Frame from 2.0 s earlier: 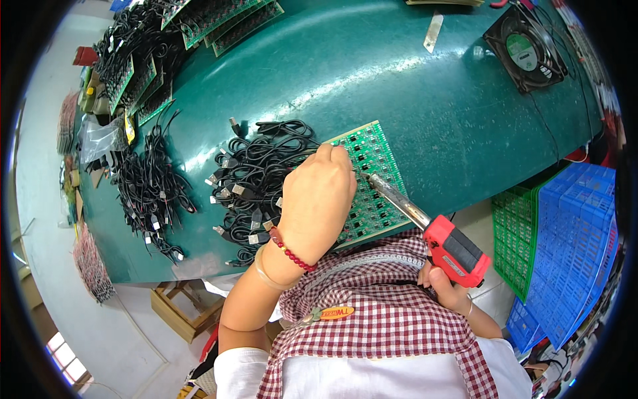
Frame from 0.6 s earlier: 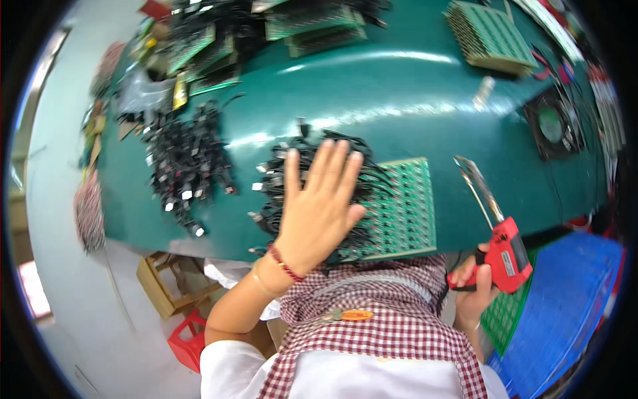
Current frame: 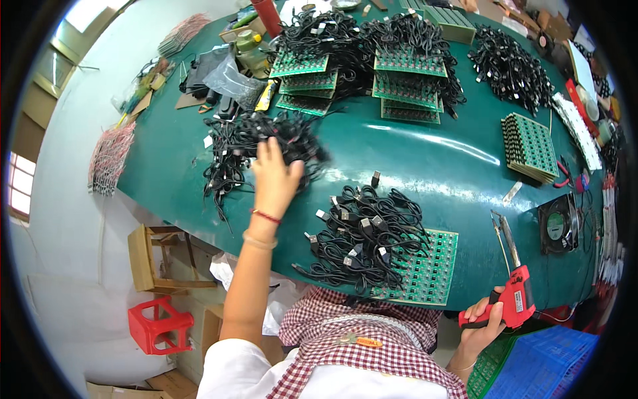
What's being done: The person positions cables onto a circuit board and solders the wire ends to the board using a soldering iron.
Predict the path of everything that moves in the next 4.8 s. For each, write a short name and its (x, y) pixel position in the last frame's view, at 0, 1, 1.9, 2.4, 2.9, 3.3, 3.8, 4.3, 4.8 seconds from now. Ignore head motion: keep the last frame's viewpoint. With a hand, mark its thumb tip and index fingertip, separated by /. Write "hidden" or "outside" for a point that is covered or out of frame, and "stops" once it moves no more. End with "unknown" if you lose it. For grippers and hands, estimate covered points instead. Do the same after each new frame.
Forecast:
red soldering gun: (516, 289) (526, 301) (523, 302) (524, 302) (524, 301) (521, 297) (518, 304) (515, 303) (469, 323)
bunch of black USB cables: (279, 140) (308, 128) stops
coiled black USB cable: hidden hidden hidden hidden (370, 190) (386, 265) (400, 298) (382, 250) (375, 251)
left hand: (299, 165)/(273, 140) (355, 147)/(351, 148) (383, 146)/(387, 143) (381, 147)/(377, 146) (395, 154)/(402, 148) (414, 226)/(428, 218) (429, 266)/(444, 262) (421, 265)/(431, 264) (415, 261)/(415, 258)
right hand: (501, 302)/(500, 288) (511, 313)/(509, 296) (506, 316)/(504, 301) (507, 314)/(505, 298) (506, 314)/(504, 298) (502, 312)/(500, 295) (500, 318)/(498, 302) (498, 316)/(494, 301) (452, 342)/(455, 325)

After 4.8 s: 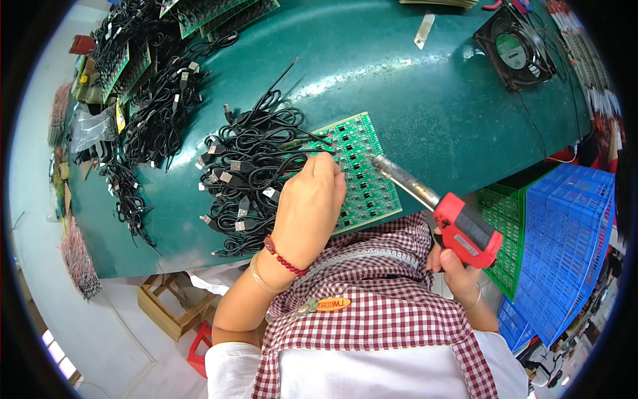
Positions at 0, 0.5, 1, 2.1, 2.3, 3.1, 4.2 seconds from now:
red soldering gun: (457, 219) (441, 227) (447, 229) (441, 240) (449, 239) (479, 218) (484, 208)
coiled black USB cable: (268, 101) (268, 101) (268, 101) (268, 101) (268, 101) (268, 101) (263, 173)
left hand: (337, 177)/(332, 174) (336, 172)/(330, 173) (336, 173)/(330, 174) (340, 174)/(336, 175) (338, 175)/(334, 175) (283, 199)/(289, 189) (316, 195)/(346, 180)
right hand: (443, 254)/(440, 228) (427, 261)/(424, 245) (428, 264)/(423, 253) (420, 272)/(416, 265) (427, 271)/(426, 242) (457, 247)/(452, 220) (463, 237)/(456, 210)

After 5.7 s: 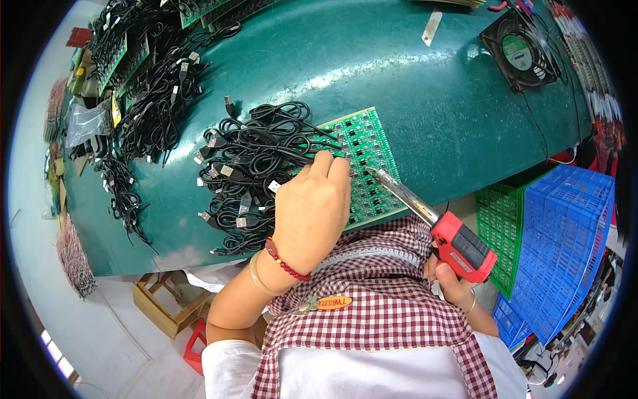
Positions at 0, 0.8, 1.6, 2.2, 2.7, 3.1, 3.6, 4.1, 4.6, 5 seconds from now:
red soldering gun: (454, 236) (445, 249) (455, 244) (487, 217) (492, 208) (498, 204) (500, 203) (497, 202) (486, 214) (486, 217)
coiled black USB cable: hidden hidden hidden hidden (198, 124) (183, 144) (204, 152) (217, 169) (303, 240) (255, 220)
left hand: (344, 179)/(340, 182) (345, 178)/(345, 174) (347, 177)/(347, 172) (213, 77)/(201, 71) (179, 114)/(183, 105) (242, 126)/(244, 121) (234, 128)/(235, 121) (212, 132)/(218, 123) (304, 178)/(330, 153) (340, 189)/(350, 164)
right hand: (434, 266)/(430, 265) (425, 277)/(422, 272) (435, 272)/(428, 261) (466, 247)/(458, 214) (473, 237)/(465, 206) (478, 231)/(470, 203) (479, 229)/(472, 201) (475, 230)/(468, 202) (466, 244)/(457, 213) (464, 245)/(457, 217)

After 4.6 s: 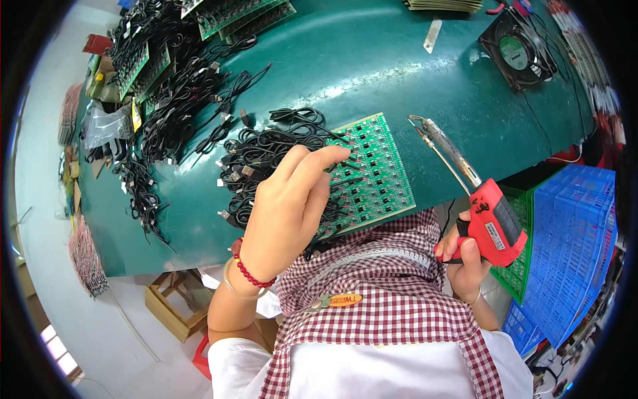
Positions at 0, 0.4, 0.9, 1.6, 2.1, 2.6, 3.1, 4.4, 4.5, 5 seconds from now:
red soldering gun: (490, 210) (491, 214) (484, 218) (452, 245) (464, 243) (459, 250) (452, 256) (505, 211) (504, 208) (494, 206)
coiled black USB cable: (317, 234) (273, 217) (275, 219) (282, 215) (282, 214) (280, 211) (283, 210) hidden hidden hidden
coiled black USB cable: (237, 87) (237, 87) (237, 87) (237, 87) (237, 87) (237, 87) (237, 87) (254, 93) (248, 110) (281, 221)
left hand: (319, 178)/(342, 155) (352, 189)/(360, 166) (359, 195)/(369, 179) (356, 190)/(356, 188) (357, 190)/(354, 187) (358, 188)/(356, 186) (359, 188)/(358, 186) (265, 71)/(267, 58) (255, 71)/(261, 61) (295, 186)/(298, 185)
right hand: (471, 239)/(462, 211) (470, 241)/(463, 215) (465, 247)/(458, 220) (435, 274)/(436, 271) (445, 272)/(442, 265) (442, 278)/(437, 274) (432, 282)/(431, 277) (485, 238)/(478, 208) (484, 234)/(477, 206) (477, 236)/(466, 204)

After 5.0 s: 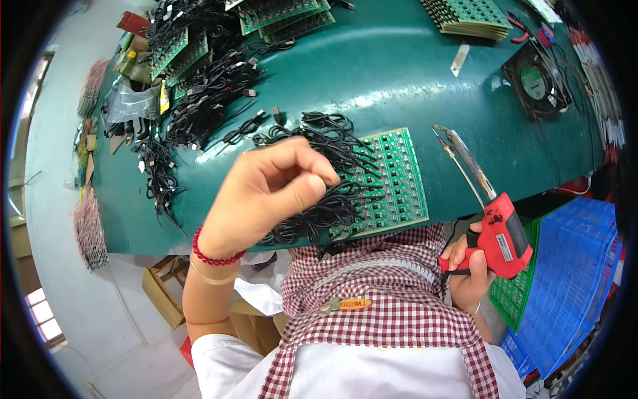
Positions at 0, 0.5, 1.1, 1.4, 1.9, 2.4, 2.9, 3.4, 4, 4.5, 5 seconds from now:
red soldering gun: (501, 224) (472, 220) (426, 219) (485, 222) (480, 256) (461, 270) stops
coiled black USB cable: (304, 214) (369, 275) (335, 249) (315, 233) (308, 219) stops
left hand: (325, 182)/(326, 183) (410, 242)/(410, 236) (397, 265)/(403, 260) (383, 228)/(383, 228) (378, 206)/(378, 203) stops
right hand: (483, 251)/(475, 221) (436, 255)/(446, 222) (409, 258)/(416, 247) (445, 252)/(456, 223) (458, 280)/(456, 269) (438, 294)/(442, 290) stops

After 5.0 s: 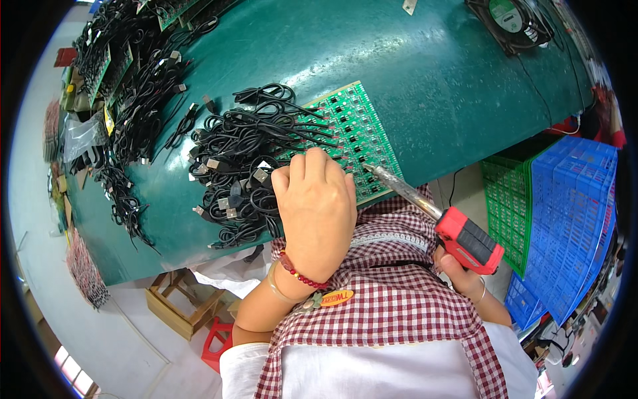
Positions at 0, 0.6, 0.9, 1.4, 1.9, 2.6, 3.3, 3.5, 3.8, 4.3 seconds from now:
red soldering gun: (460, 232) (608, 158) (587, 105) (502, 235) (466, 235) (451, 238) (449, 240) (463, 241) (469, 234) (471, 175)
coiled black USB cable: (271, 207) (257, 210) (256, 208) (266, 203) (264, 203) (264, 199) (265, 197) (266, 199) (266, 197) (273, 198)
left hand: (341, 175)/(338, 177) (335, 180)/(329, 184) (338, 179)/(332, 179) (344, 178)/(345, 172) (346, 177)/(344, 179) (346, 176)/(344, 175) (345, 174)/(345, 173) (347, 176)/(344, 174) (347, 174)/(345, 172) (173, 114)/(168, 106)
right hand: (432, 262)/(434, 260) (593, 155)/(589, 138) (571, 105)/(568, 99) (480, 262)/(480, 227) (443, 267)/(441, 260) (433, 270)/(430, 259) (431, 272)/(429, 258) (440, 273)/(439, 245) (447, 267)/(444, 237) (460, 223)/(437, 186)

